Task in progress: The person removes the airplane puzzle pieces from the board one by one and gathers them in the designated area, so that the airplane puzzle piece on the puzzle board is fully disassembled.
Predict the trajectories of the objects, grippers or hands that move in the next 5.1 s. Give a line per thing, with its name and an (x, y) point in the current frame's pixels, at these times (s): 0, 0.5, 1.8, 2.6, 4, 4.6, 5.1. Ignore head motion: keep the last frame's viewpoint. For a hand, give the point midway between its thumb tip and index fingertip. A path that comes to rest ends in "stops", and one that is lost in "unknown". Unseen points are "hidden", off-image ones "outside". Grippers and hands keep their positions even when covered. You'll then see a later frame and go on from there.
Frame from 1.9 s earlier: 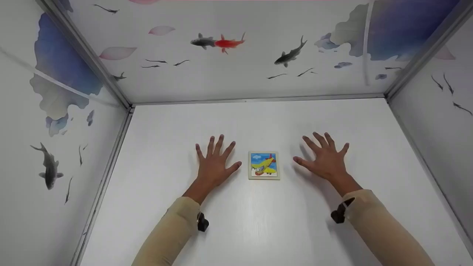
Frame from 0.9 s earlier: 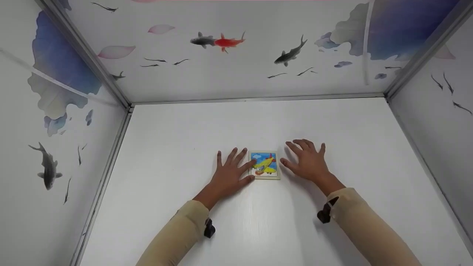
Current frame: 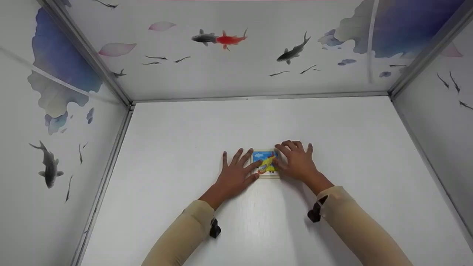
right hand: (278, 154) (267, 155) (261, 155) (258, 160) (260, 156) (261, 157) (270, 155)

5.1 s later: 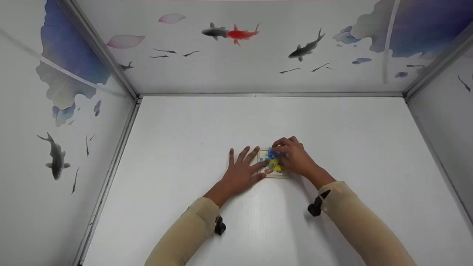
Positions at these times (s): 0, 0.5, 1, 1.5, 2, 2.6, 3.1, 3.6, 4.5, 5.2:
blue corner puzzle piece with cloud: (274, 154) (291, 154) (302, 155) (304, 154) stops
right hand: (277, 155) (296, 157) (306, 157) (308, 157) (309, 157) (304, 156) (286, 156) (277, 157) stops

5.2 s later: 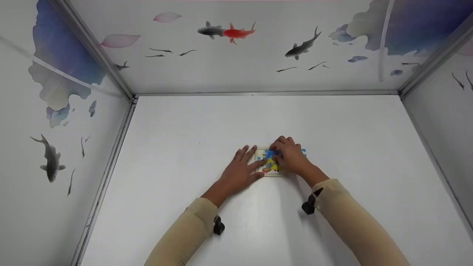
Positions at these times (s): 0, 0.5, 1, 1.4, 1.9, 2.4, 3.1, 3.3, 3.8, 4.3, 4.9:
blue sky edge puzzle piece: (270, 154) (269, 154) (270, 153) (270, 153) (270, 153) (278, 153) (300, 151) (308, 151) (313, 153) stops
right hand: (274, 154) (274, 154) (274, 154) (273, 154) (273, 155) (280, 156) (306, 157) (313, 156) (320, 157) stops

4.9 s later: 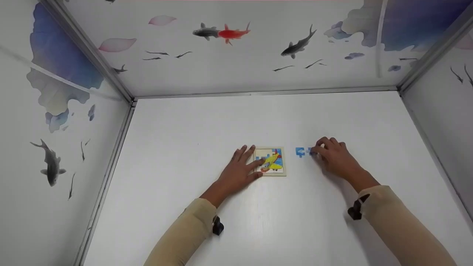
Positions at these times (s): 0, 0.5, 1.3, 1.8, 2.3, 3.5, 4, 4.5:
right hand: (319, 155) (303, 153) (280, 155) stops

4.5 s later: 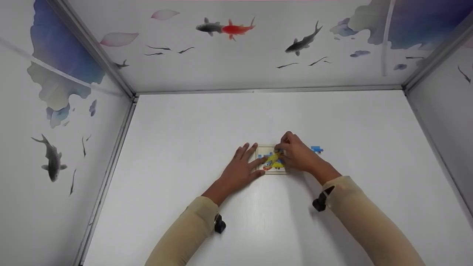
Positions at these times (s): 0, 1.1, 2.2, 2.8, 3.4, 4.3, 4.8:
corner puzzle piece with airplane tail: (279, 151) (283, 151) (314, 149) (326, 149) stops
right hand: (280, 155) (283, 155) (316, 154) (328, 153) stops

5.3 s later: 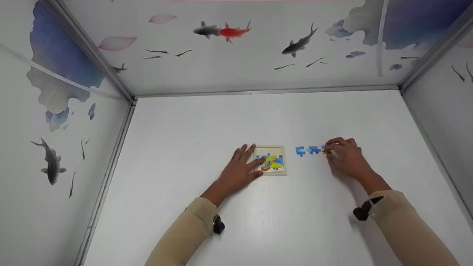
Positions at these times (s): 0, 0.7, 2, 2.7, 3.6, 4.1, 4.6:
right hand: (328, 154) (313, 151) (266, 162) (261, 161) stops

